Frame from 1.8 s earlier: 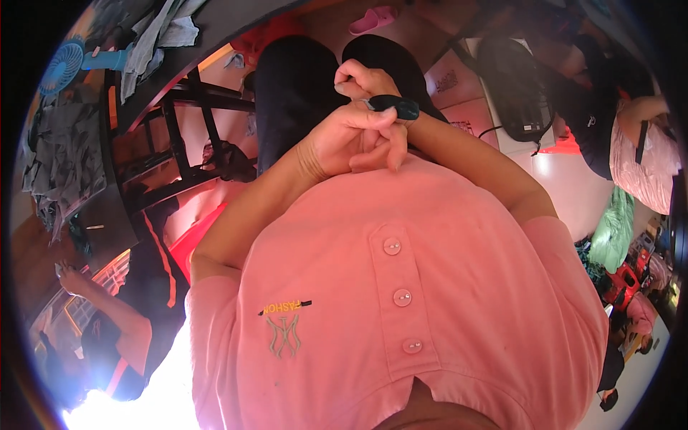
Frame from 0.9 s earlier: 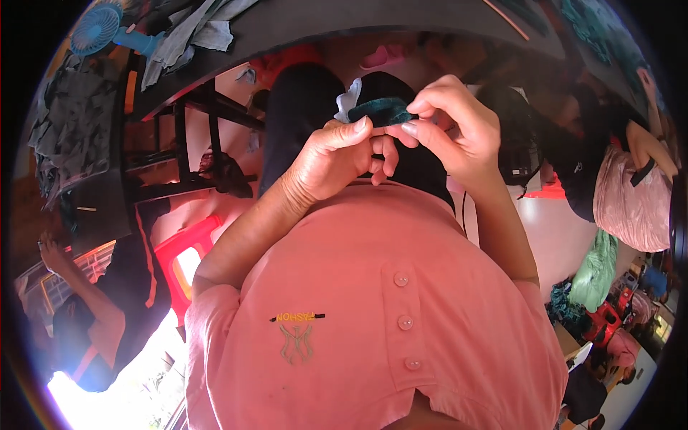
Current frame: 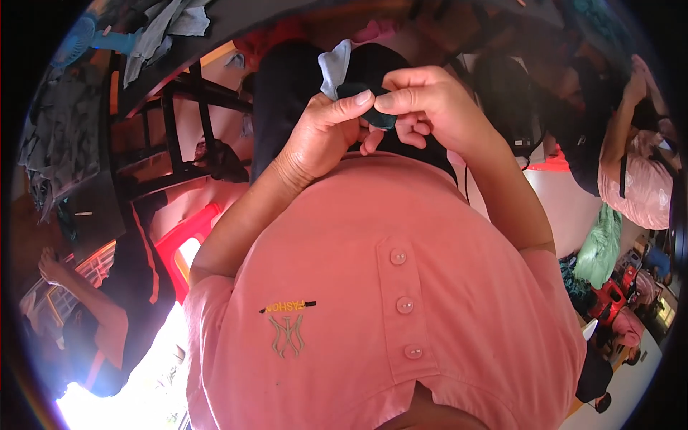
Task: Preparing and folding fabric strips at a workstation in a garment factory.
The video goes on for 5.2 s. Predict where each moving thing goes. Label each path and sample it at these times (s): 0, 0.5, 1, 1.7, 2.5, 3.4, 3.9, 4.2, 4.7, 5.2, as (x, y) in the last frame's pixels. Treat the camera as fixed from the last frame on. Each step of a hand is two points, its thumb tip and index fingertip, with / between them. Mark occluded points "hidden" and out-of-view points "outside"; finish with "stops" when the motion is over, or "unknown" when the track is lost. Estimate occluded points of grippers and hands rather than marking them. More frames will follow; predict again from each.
green velvet fabric strip with grey backing: (353, 95) (339, 110) (341, 113) (358, 126) (365, 122) (386, 118) (393, 109) (395, 106) (405, 128) (388, 97)
left hand: (364, 89)/(375, 111) (344, 106)/(355, 134) (364, 127)/(344, 157) (350, 117)/(365, 145) (346, 105)/(365, 139) (382, 116)/(395, 103) (369, 101)/(374, 104) (380, 108)/(379, 112) (401, 125)/(388, 133) (376, 96)/(376, 91)
right hand: (382, 98)/(399, 112) (381, 117)/(391, 127) (376, 123)/(382, 125) (373, 118)/(377, 132) (376, 109)/(371, 130) (396, 92)/(390, 114) (403, 107)/(402, 121) (402, 117)/(404, 130) (404, 107)/(410, 120) (388, 112)/(399, 122)

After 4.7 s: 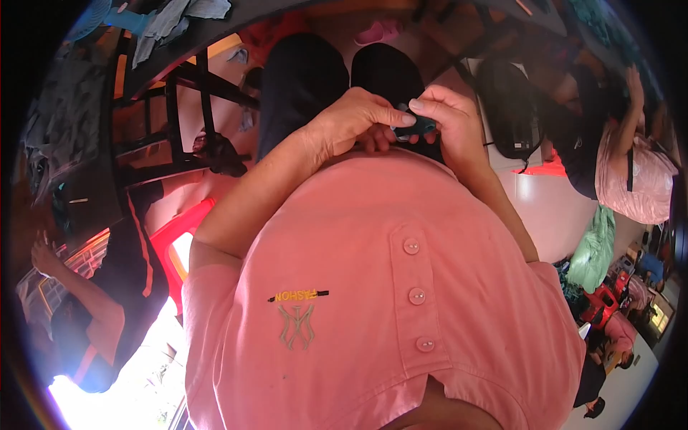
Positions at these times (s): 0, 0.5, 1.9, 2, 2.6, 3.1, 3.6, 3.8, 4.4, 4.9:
green velvet fabric strip with grey backing: (414, 124) (399, 93) (417, 84) (423, 84) (399, 83) (395, 79) (391, 84) (396, 81) (398, 78) (392, 45)
left hand: (410, 121)/(396, 128) (387, 91)/(387, 86) (410, 76)/(416, 64) (410, 80)/(417, 70) (392, 74)/(403, 60) (385, 75)/(388, 70) (386, 85)/(396, 81) (385, 85)/(397, 74) (387, 74)/(416, 62) (379, 63)/(391, 46)
right hand: (414, 103)/(419, 116) (400, 106)/(409, 118) (412, 114)/(423, 125) (405, 119)/(416, 129) (381, 143)/(402, 143) (406, 90)/(415, 86) (393, 104)/(399, 105) (400, 94)/(408, 90) (404, 84)/(408, 81) (405, 61)/(416, 56)

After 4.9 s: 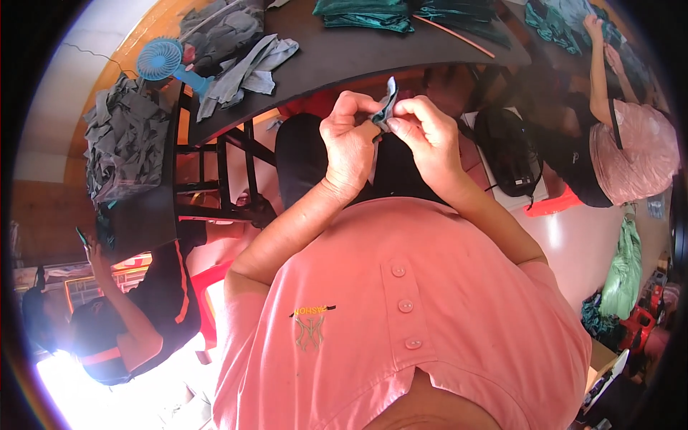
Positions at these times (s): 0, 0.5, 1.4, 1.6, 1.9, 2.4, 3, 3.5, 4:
green velvet fabric strip with grey backing: (384, 111) (360, 103) (348, 81) (348, 74) (359, 66) (362, 57) (366, 53) (366, 60) (364, 63)
left hand: (378, 125)/(383, 111) (354, 110)/(364, 96) (345, 85)/(348, 74) (349, 82)/(347, 68) (356, 69)/(366, 57) (354, 65)/(367, 49) (364, 58)/(374, 43) (366, 61)/(370, 50) (366, 63)/(370, 50)
right hand: (394, 121)/(400, 116) (375, 107)/(379, 103) (359, 84)/(367, 81) (363, 78)/(370, 75) (364, 67)/(369, 68) (367, 66)/(373, 63) (379, 43)/(379, 40) (382, 49)/(382, 44) (380, 58)/(379, 52)

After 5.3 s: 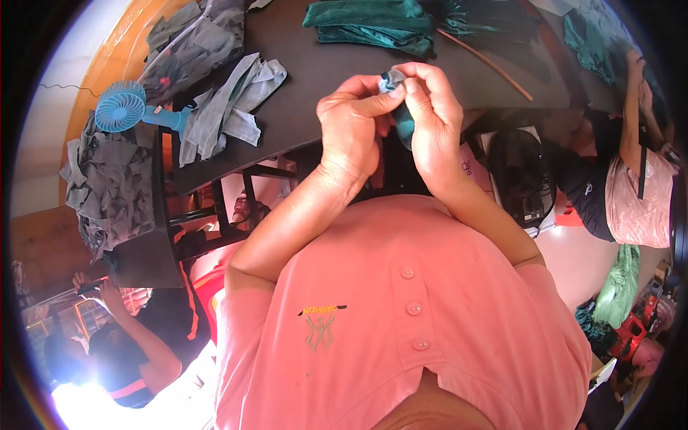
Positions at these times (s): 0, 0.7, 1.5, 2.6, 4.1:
green velvet fabric strip with grey backing: (398, 99) (404, 110) (371, 82) (370, 89) (368, 95)
left hand: (398, 90)/(393, 87) (416, 122)/(420, 173) (361, 79)/(370, 154) (398, 101)/(400, 114) (395, 101)/(401, 119)
right hand: (409, 78)/(402, 73) (322, 70)/(324, 66) (419, 82)/(426, 64) (421, 107)/(427, 95) (424, 109)/(430, 96)

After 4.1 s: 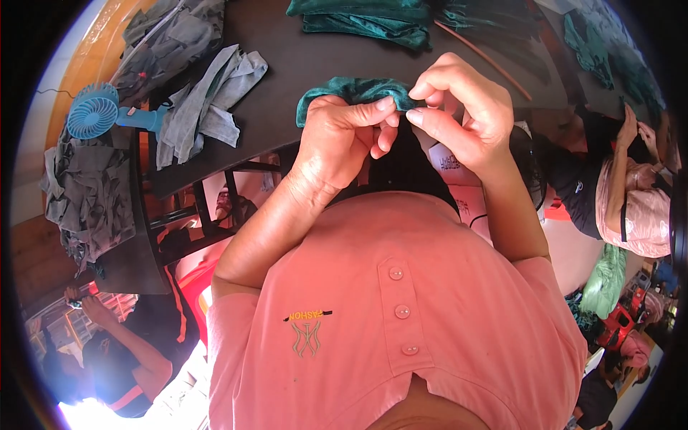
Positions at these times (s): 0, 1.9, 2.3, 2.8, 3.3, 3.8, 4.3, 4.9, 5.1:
green velvet fabric strip with grey backing: (357, 91) (436, 113) (421, 90) (402, 83) (413, 91) (407, 54) (350, 3) outside outside
left hand: (387, 98)/(392, 118) (393, 150)/(394, 119) (339, 96)/(354, 73) (331, 108)/(350, 93) (353, 131)/(363, 110) (343, 34)/(339, 31) outside (306, 52)/(301, 37) (213, 88)/(206, 87)
right hand: (419, 109)/(427, 96) (486, 55)/(466, 59) (497, 72)/(499, 75) (447, 88)/(457, 82) (443, 115)/(450, 92) (458, 66)/(463, 59) (363, 16)/outside (385, 25)/outside (358, 27)/(360, 7)

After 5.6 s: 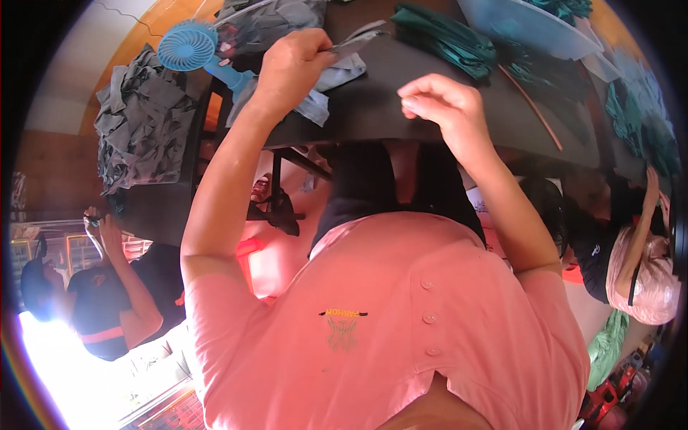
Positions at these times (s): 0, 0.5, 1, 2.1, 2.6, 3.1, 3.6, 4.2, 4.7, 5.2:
grey-backed green fabric strip: (342, 47) (338, 71) (422, 103) (452, 117) (444, 107) (447, 115) (458, 122) (452, 117) (460, 119) (477, 117)
left hand: (329, 56)/(321, 47) (335, 85)/(330, 80) (418, 108)/(413, 108) (449, 124)/(446, 124) (444, 124)/(444, 119) (444, 128)/(442, 126) (455, 131)/(454, 128) (445, 121)/(441, 118) (447, 115)/(449, 113) (470, 122)/(470, 116)
right hand: (411, 100)/(408, 99) (431, 112)/(425, 111) (439, 108)/(428, 105) (463, 116)/(458, 122) (452, 110)/(451, 117) (461, 116)/(456, 122) (472, 117)/(467, 123) (461, 124)/(459, 133) (470, 126)/(461, 137) (481, 129)/(473, 140)

